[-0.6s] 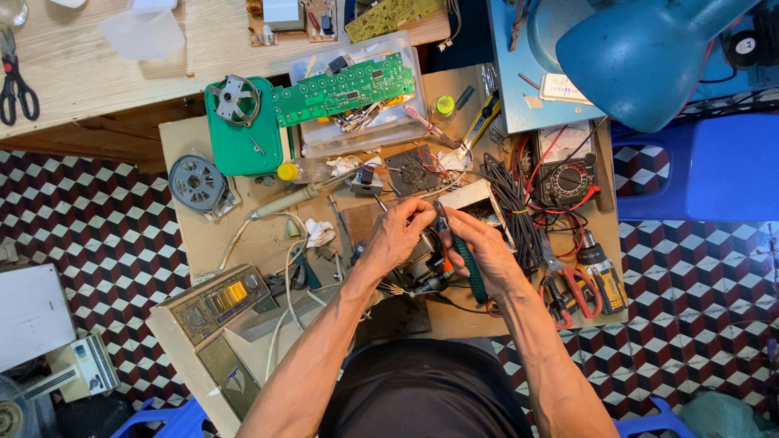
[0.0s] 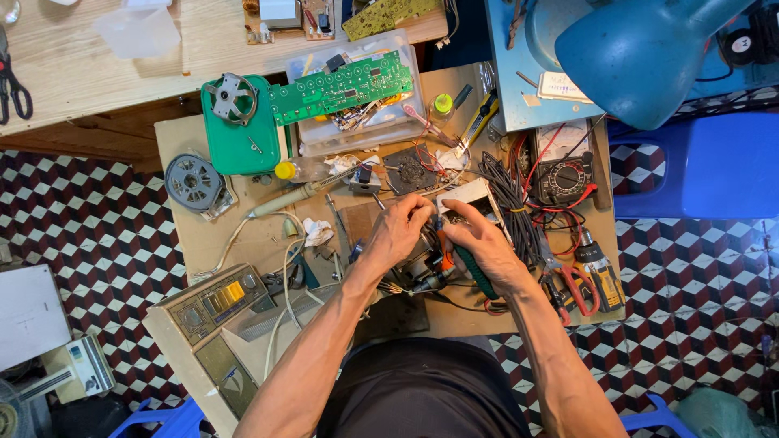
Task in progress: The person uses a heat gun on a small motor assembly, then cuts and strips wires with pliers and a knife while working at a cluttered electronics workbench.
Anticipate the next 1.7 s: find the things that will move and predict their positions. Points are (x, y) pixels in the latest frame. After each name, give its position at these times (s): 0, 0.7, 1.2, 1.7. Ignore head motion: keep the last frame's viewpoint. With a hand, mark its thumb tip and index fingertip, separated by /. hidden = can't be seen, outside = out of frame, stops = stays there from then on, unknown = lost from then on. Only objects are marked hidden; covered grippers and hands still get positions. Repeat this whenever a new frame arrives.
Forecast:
left hand: (427, 207)/(429, 207) (431, 208)/(431, 212) (438, 214)/(434, 210) (440, 216)/(433, 213)
right hand: (451, 226)/(444, 207) (467, 209)/(446, 207) (452, 222)/(440, 212) (463, 218)/(444, 215)

